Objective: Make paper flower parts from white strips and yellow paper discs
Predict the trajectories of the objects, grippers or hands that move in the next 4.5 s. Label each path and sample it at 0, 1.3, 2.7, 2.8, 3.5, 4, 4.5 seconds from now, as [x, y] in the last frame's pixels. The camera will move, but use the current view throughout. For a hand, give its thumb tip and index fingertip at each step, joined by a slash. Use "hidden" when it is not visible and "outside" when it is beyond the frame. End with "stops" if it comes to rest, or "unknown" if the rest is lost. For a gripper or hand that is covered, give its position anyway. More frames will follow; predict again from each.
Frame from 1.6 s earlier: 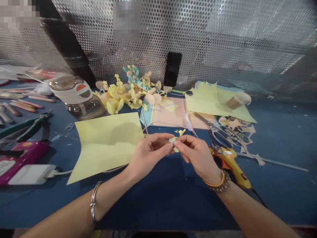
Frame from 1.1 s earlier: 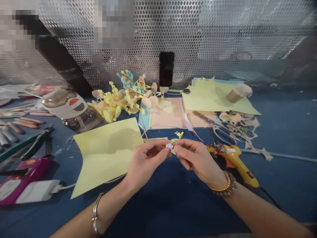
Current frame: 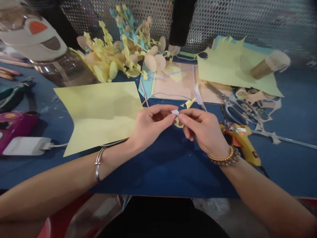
right hand: [178, 114]/[175, 116] [176, 119]/[175, 122] stops

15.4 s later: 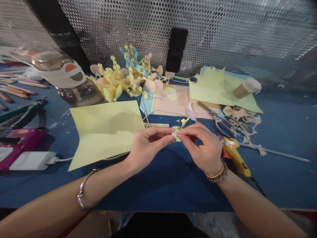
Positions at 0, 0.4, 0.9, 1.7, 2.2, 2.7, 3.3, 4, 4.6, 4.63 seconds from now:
left hand: [175, 137]/[175, 132] [176, 138]/[175, 132] [176, 139]/[173, 131] [177, 139]/[174, 136] [176, 139]/[174, 136] [176, 139]/[176, 130] [173, 138]/[174, 136] stops

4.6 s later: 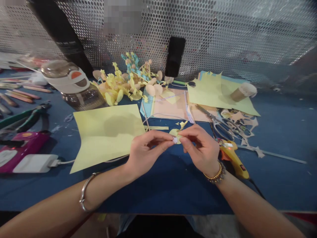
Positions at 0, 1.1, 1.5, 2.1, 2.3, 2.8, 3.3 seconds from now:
right hand: [179, 140]/[178, 137] [178, 141]/[178, 144] [178, 142]/[178, 145] [180, 142]/[179, 140] [179, 141]/[178, 141] [179, 141]/[179, 142] [177, 135]/[177, 140]

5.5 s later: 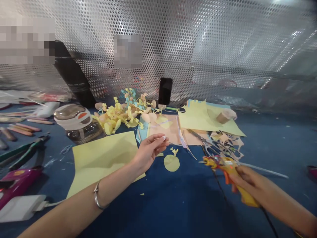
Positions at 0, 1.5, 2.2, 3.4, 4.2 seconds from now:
yellow hot glue gun: [229, 169] [197, 139] [195, 142] [197, 143] [225, 151]
right hand: [231, 174]/[230, 181] [189, 148]/[200, 163] [187, 149]/[192, 161] [187, 151]/[197, 164] [222, 157]/[234, 172]

